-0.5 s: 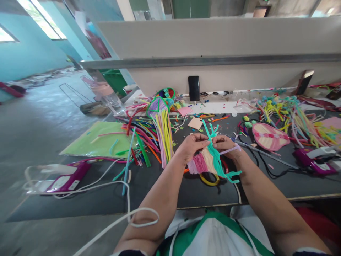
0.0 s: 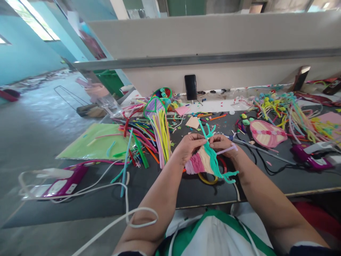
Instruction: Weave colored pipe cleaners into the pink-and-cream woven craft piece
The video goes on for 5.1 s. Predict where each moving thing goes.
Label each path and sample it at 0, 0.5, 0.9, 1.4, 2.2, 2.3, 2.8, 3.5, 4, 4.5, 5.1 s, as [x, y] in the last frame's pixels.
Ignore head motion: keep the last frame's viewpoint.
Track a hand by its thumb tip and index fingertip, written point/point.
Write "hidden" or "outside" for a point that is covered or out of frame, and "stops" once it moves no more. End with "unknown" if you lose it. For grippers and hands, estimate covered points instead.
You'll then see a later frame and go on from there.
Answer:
pink, cream and teal woven pipe cleaner piece: [205, 161] [206, 167] [208, 168] [206, 161] [200, 150] [202, 151] [206, 155] [211, 153] [201, 139] [206, 140] [210, 141]
left hand: [208, 141]/[205, 140] [211, 146]/[210, 145] [213, 147]/[211, 147] [209, 141]/[207, 140] [203, 134]/[201, 133] [205, 135]/[203, 133] [208, 140]/[207, 139] [209, 136]/[205, 135] [190, 126]/[188, 125] [193, 127]/[192, 126] [198, 128]/[198, 126]
right hand: [210, 146]/[211, 144] [217, 137]/[216, 128] [210, 142]/[210, 140] [211, 144]/[212, 143] [217, 134]/[213, 133] [212, 138]/[208, 135] [216, 137]/[214, 141] [244, 123]/[246, 113] [213, 134]/[210, 128] [216, 130]/[210, 124] [215, 133]/[214, 123]

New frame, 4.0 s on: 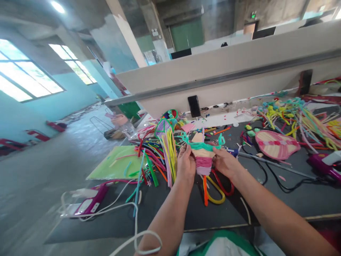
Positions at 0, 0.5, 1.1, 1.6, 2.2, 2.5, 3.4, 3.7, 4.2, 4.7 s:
pink, cream and teal woven pipe cleaner piece: [203, 156] [207, 157] [210, 158] [211, 161] [214, 159] [215, 160] [214, 160] [214, 161] [217, 162] [214, 174]
left hand: [191, 145]/[190, 144] [193, 146]/[193, 144] [198, 147]/[199, 144] [202, 149]/[201, 148] [197, 147]/[199, 146] [195, 147]/[197, 147] [200, 151]/[199, 150] [197, 149]/[196, 146] [187, 145]/[189, 144] [192, 160]/[191, 166]
right hand: [214, 150]/[211, 145] [215, 147]/[211, 141] [214, 150]/[213, 140] [212, 153]/[212, 143] [216, 151]/[213, 141] [217, 150]/[214, 140] [212, 154]/[212, 145] [213, 156]/[211, 145] [219, 151]/[212, 143] [212, 162]/[203, 158]

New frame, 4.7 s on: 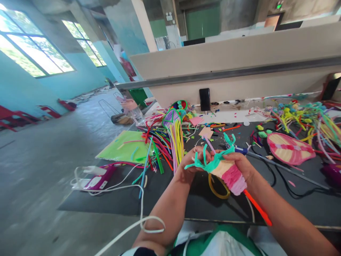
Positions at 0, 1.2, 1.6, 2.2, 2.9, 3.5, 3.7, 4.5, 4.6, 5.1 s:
pink, cream and teal woven pipe cleaner piece: [225, 170] [229, 158] [230, 156] [228, 155] [230, 154] [231, 152] [231, 153] [229, 153] [230, 153] [226, 154]
left hand: [203, 153]/[200, 158] [212, 147]/[212, 147] [210, 145]/[210, 144] [211, 143]/[210, 144] [211, 143]/[208, 146] [214, 145]/[211, 146] [214, 145]/[211, 147] [205, 139]/[208, 139] [210, 142]/[210, 139] [209, 141]/[209, 141]
right hand: [223, 157]/[215, 152] [230, 149]/[227, 139] [232, 147]/[230, 137] [230, 149]/[228, 137] [232, 145]/[231, 134] [234, 144]/[234, 133] [232, 145]/[233, 133] [232, 147]/[231, 135] [232, 147]/[232, 135] [230, 152]/[228, 136]

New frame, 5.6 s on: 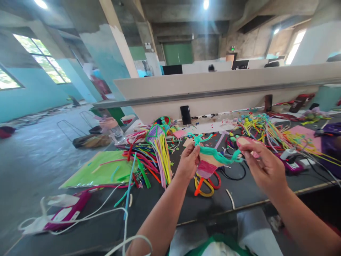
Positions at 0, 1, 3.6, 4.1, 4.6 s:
pink, cream and teal woven pipe cleaner piece: [209, 161] [220, 204] [213, 199] [203, 193] [199, 164]
left hand: [199, 147]/[200, 145] [215, 180]/[214, 175] [207, 182]/[207, 182] [193, 168]/[195, 167] [195, 148]/[196, 147]

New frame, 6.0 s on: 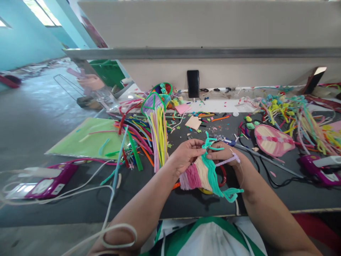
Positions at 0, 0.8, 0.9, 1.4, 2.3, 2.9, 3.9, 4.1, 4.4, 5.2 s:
pink, cream and teal woven pipe cleaner piece: [201, 174] [203, 173] [202, 171] [202, 171] [202, 174] [201, 174] [198, 174] [197, 174] [200, 174] [204, 149]
left hand: [207, 151]/[205, 144] [207, 148]/[205, 145] [208, 149]/[206, 144] [209, 151]/[207, 147] [211, 150]/[208, 150] [209, 149]/[207, 150] [210, 149]/[206, 149] [209, 149]/[206, 148] [209, 148]/[207, 149] [198, 137]/[196, 138]
right hand: [207, 158]/[212, 161] [208, 160]/[213, 159] [208, 160]/[212, 159] [208, 161]/[214, 161] [208, 149]/[209, 141] [211, 149]/[208, 141] [218, 142]/[214, 128] [214, 147]/[208, 134] [208, 146]/[207, 144] [214, 139]/[209, 131]

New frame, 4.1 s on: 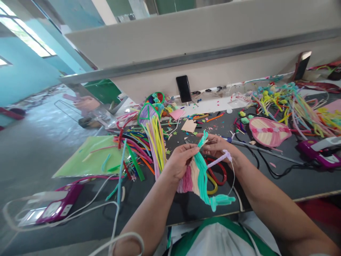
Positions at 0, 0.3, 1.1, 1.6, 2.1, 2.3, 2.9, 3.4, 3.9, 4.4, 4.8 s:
pink, cream and teal woven pipe cleaner piece: [194, 176] [197, 176] [199, 151] [199, 147] [200, 147] stops
left hand: [201, 149]/[200, 149] [202, 149]/[201, 150] [190, 140]/[190, 141] [185, 138]/[186, 135] [186, 139]/[188, 138] [191, 142]/[192, 138] [194, 144]/[192, 136] [193, 143]/[191, 135] [183, 138]/[190, 136] [191, 142]/[191, 138] [190, 142]/[191, 138]
right hand: [207, 147]/[201, 135] [201, 147]/[201, 145] [207, 140]/[202, 132] [207, 136]/[203, 131] [209, 135]/[205, 131] [207, 138]/[205, 132] [206, 140]/[205, 136] [209, 135]/[207, 135] [212, 133]/[207, 132] [206, 139]/[203, 134] [208, 137]/[201, 136]

